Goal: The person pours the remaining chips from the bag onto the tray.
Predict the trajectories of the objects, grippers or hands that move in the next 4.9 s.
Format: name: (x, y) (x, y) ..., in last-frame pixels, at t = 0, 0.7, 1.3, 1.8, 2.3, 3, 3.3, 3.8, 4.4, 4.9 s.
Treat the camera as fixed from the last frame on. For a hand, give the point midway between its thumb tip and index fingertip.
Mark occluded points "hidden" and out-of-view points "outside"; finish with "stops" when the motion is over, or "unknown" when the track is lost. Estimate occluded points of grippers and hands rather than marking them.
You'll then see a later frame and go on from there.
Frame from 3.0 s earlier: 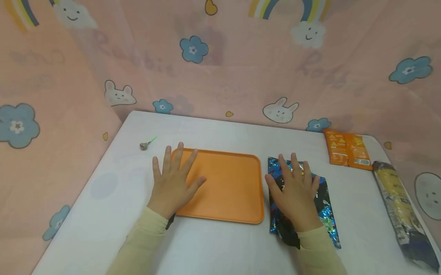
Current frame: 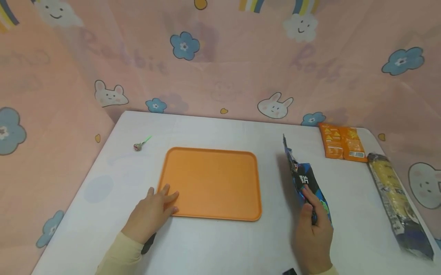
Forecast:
blue and black chip bag: (305, 182) (311, 164) (237, 149) (223, 142) (205, 156) (208, 143) (206, 154) (212, 153) (204, 156) (207, 156)
right hand: (309, 192) (352, 175) (277, 141) (261, 134) (237, 144) (246, 133) (236, 141) (244, 137) (240, 143) (248, 141)

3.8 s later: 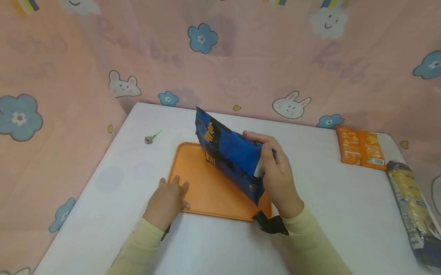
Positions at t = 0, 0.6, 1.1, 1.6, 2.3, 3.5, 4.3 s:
blue and black chip bag: (231, 154) (222, 156) (227, 157) (232, 157) (237, 146) (234, 161) (236, 164)
right hand: (262, 138) (257, 144) (266, 142) (271, 139) (278, 139) (277, 144) (274, 146)

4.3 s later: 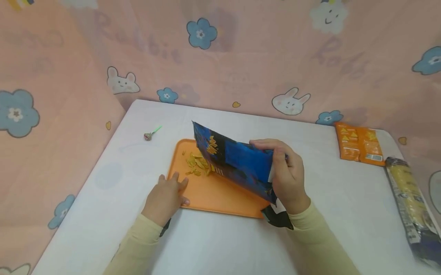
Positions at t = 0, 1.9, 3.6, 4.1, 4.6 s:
blue and black chip bag: (236, 160) (242, 156) hidden (245, 154) (246, 157)
right hand: (274, 143) (284, 141) unknown

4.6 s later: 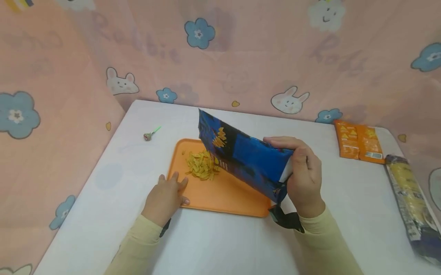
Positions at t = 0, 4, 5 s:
blue and black chip bag: (245, 156) hidden (260, 165)

